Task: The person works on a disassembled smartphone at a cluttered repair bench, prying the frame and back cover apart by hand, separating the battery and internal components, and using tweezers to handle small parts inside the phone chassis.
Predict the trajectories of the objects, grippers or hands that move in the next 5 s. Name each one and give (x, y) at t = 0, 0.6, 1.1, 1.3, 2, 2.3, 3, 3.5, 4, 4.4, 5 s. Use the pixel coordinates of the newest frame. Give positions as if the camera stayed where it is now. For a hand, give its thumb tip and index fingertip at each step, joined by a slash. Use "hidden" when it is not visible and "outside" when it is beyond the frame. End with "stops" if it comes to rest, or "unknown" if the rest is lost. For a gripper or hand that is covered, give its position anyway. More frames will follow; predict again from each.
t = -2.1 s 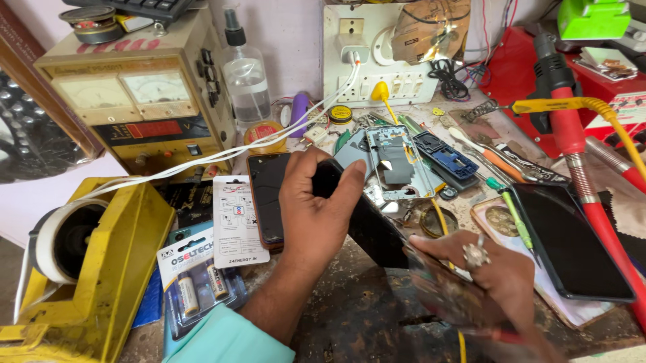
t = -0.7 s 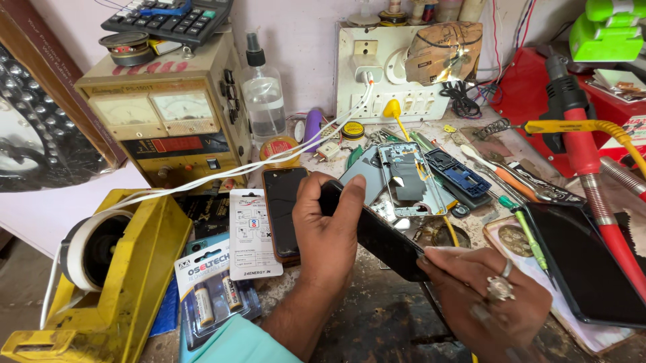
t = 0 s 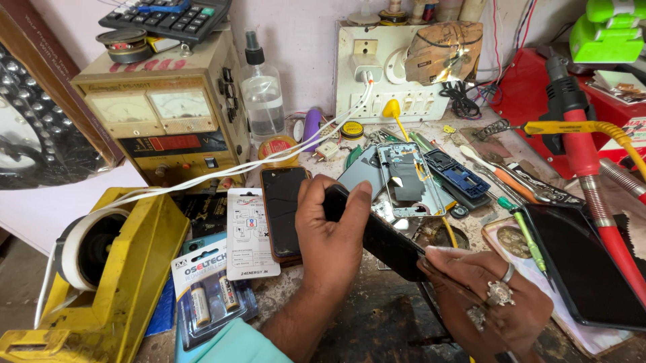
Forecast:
black smartphone being pried open: (378, 236) (374, 234) (381, 234) (382, 231) (390, 232) (387, 232) (383, 230) (382, 233) (384, 231) (387, 232) (392, 237)
thin black plastic sheet: (479, 313) (452, 302) (500, 288) (507, 286) (504, 251) (485, 296) (469, 292) (468, 286) (471, 258) (471, 276) (465, 268)
left hand: (366, 188)/(348, 205) (363, 192)/(345, 204) (364, 185)/(353, 200) (370, 187)/(351, 199) (378, 185)/(357, 199) (376, 186)/(355, 199) (373, 187)/(352, 197) (370, 187)/(351, 194) (376, 185)/(353, 194) (379, 187)/(357, 196) (376, 184)/(361, 198)
right hand: (435, 275)/(438, 246) (433, 272)/(426, 240) (429, 249)/(433, 239) (424, 249)/(429, 244) (435, 256)/(441, 238) (439, 258)/(434, 227) (426, 270)/(431, 241) (416, 262)/(420, 226) (426, 248)/(437, 237) (429, 246)/(434, 240) (433, 251)/(441, 243)

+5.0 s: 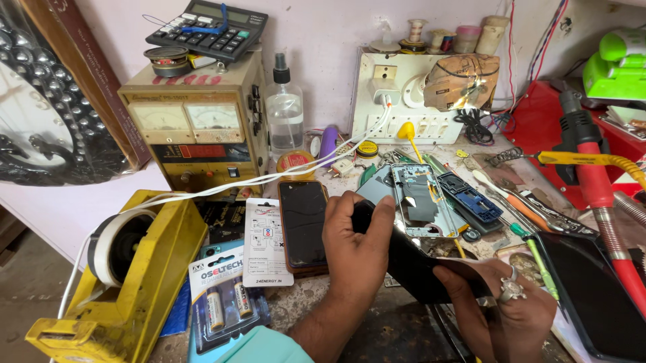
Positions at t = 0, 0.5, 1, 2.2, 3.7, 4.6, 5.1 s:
black smartphone being pried open: (402, 256) (403, 256) (403, 255) (415, 254) (420, 251) (389, 244) (389, 242)
thin black plastic sheet: (474, 292) (464, 299) (513, 239) (479, 286) (473, 281) (455, 208) (466, 192)
left hand: (388, 202)/(373, 216) (396, 210)/(375, 217) (393, 205)/(370, 214) (414, 210)/(386, 220) (417, 208)/(386, 216) (378, 195)/(361, 207) (377, 184)/(368, 182)
right hand: (443, 273)/(451, 266) (435, 269)/(443, 261) (437, 273)/(456, 255) (444, 268)/(455, 263) (443, 260)/(450, 247) (434, 266)/(432, 260) (421, 251)/(427, 244)

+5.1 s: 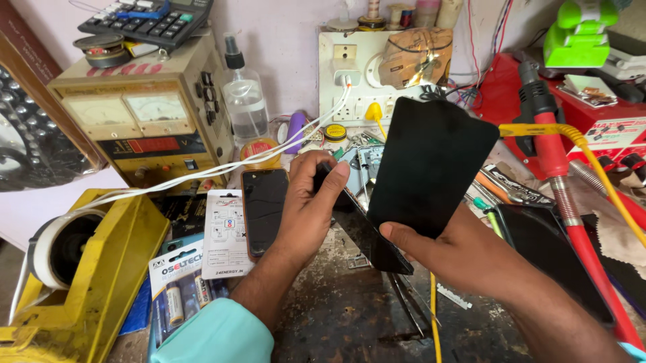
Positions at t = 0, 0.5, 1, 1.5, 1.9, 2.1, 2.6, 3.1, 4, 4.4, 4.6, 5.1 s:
black smartphone being pried open: (360, 224) (368, 208) (368, 220) (363, 219) (362, 219) (362, 219) (364, 229) (363, 231) (366, 230) (368, 229) (367, 229) (371, 239)
thin black plastic sheet: (431, 169) (473, 150) (468, 162) (463, 173) (462, 174) (457, 171) (451, 172) (446, 170) (439, 146) (432, 161) (437, 153) (448, 186)
dark metal tweezers: (411, 306) (411, 306) (411, 306) (411, 306) (411, 306) (411, 306) (411, 306) (411, 306) (473, 311) (473, 310) (484, 303) (499, 286)
left hand: (345, 168)/(338, 166) (379, 218)/(306, 143) (370, 237)/(312, 154) (373, 241)/(331, 149) (371, 233)/(334, 151) (369, 228)/(332, 150) (372, 227)/(341, 172) (382, 236)/(325, 189) (386, 234)/(327, 192) (386, 236)/(328, 191) (384, 237)/(327, 193) (362, 236)/(339, 190)
right hand: (389, 230)/(396, 224) (405, 216)/(407, 218) (399, 232)/(403, 235) (403, 231)/(400, 231) (404, 232)/(399, 228) (403, 234)/(394, 221) (403, 231)/(410, 236) (419, 246)/(407, 226) (513, 310)/(488, 289) (474, 290)/(462, 274) (469, 297)/(460, 272) (436, 277)/(448, 271)

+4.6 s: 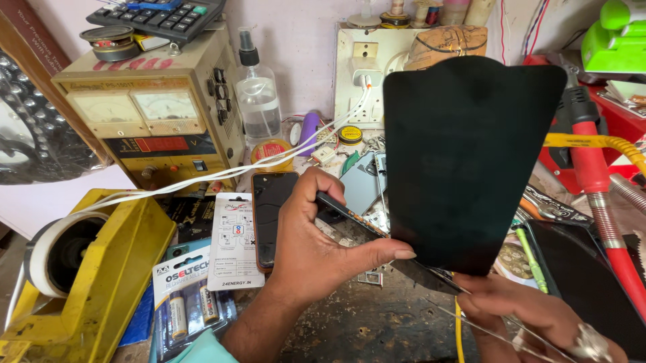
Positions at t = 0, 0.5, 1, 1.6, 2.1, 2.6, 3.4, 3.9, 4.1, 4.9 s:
black smartphone being pried open: (384, 242) (386, 251) (392, 245) (391, 245) (388, 242) (370, 225) (374, 228) (381, 231) (385, 237) (371, 230)
thin black plastic sheet: (464, 163) (473, 199) (491, 208) (477, 207) (459, 207) (427, 209) (482, 210) (448, 190) (446, 171) (542, 302)
dark metal tweezers: (505, 325) (526, 311) (509, 321) (495, 332) (476, 332) (547, 317) (417, 329) stops
left hand: (402, 251)/(342, 201) (377, 247)/(354, 197) (391, 246)/(361, 170) (405, 267)/(330, 170) (410, 259)/(339, 168) (385, 242)/(312, 156) (398, 253)/(330, 152) (408, 257)/(339, 152) (405, 258)/(339, 159) (386, 234)/(322, 164)
right hand: (487, 314)/(477, 288) (453, 292)/(467, 288) (485, 335)/(490, 320) (512, 309)/(462, 304) (445, 318)/(451, 301) (494, 287)/(491, 268) (420, 255)/(420, 228) (428, 226)/(444, 243) (434, 217)/(468, 255) (481, 283)/(490, 260)

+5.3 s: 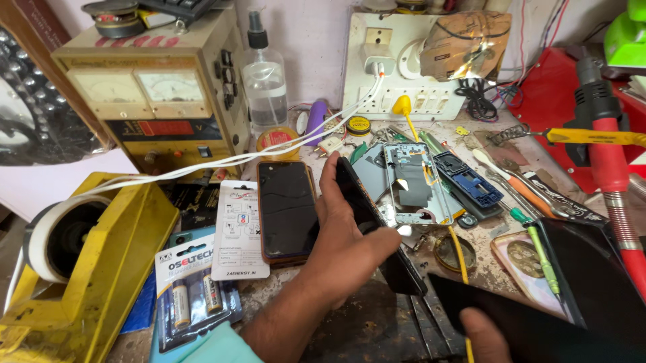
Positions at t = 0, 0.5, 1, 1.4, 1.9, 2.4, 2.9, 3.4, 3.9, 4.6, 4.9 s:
black smartphone being pried open: (378, 227) (398, 235) (397, 238) (393, 237) (403, 236) (403, 232) (402, 234) (406, 246) (414, 250) (413, 247) (418, 250)
thin black plastic sheet: (535, 329) (541, 274) (525, 224) (560, 213) (488, 296) (508, 294) (533, 290) (492, 313) (492, 309) (508, 306) (528, 310)
left hand: (393, 231)/(329, 155) (417, 266)/(353, 159) (413, 264)/(359, 147) (405, 262)/(353, 153) (418, 267)/(358, 156) (421, 268)/(363, 156) (415, 244)/(380, 155) (410, 212)/(391, 181) (419, 214)/(394, 183) (416, 209)/(393, 186) (423, 214)/(395, 183)
right hand: (472, 301)/(484, 288) (466, 253)/(480, 249) (503, 256)/(523, 277) (507, 262)/(536, 233) (447, 301)/(461, 269) (431, 276)/(423, 253) (433, 288)/(437, 263) (436, 277)/(444, 272) (441, 274)/(449, 269) (454, 274)/(459, 265) (456, 270)/(462, 260)

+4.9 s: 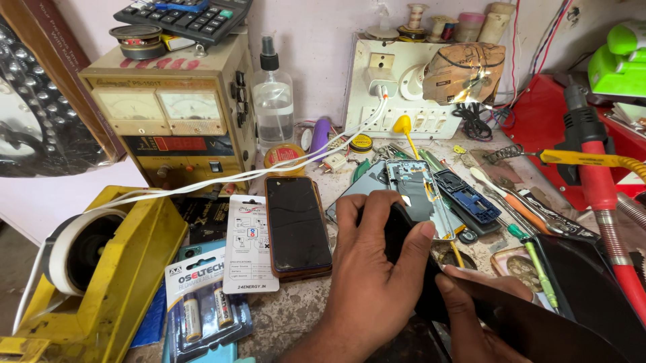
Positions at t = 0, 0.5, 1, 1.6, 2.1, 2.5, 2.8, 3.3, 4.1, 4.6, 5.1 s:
thin black plastic sheet: (527, 325) (533, 317) (552, 282) (528, 318) (519, 312) (517, 303) (513, 311) (538, 303) (537, 192) (540, 197) (547, 202)
left hand: (426, 230)/(399, 199) (428, 230)/(399, 197) (427, 230)/(401, 193) (427, 235)/(400, 201) (429, 233)/(400, 199) (423, 227)/(398, 198) (429, 233)/(400, 201) (432, 231)/(402, 198) (418, 284)/(384, 162) (422, 283)/(385, 162) (427, 283)/(408, 171)
right hand: (456, 285)/(462, 275) (455, 301)/(448, 284) (462, 294)/(475, 268) (455, 292)/(459, 282) (449, 290)/(459, 276) (433, 272)/(435, 252) (451, 284)/(457, 274) (448, 274)/(467, 253) (446, 261)/(448, 258) (446, 261)/(451, 255) (456, 264)/(459, 249)

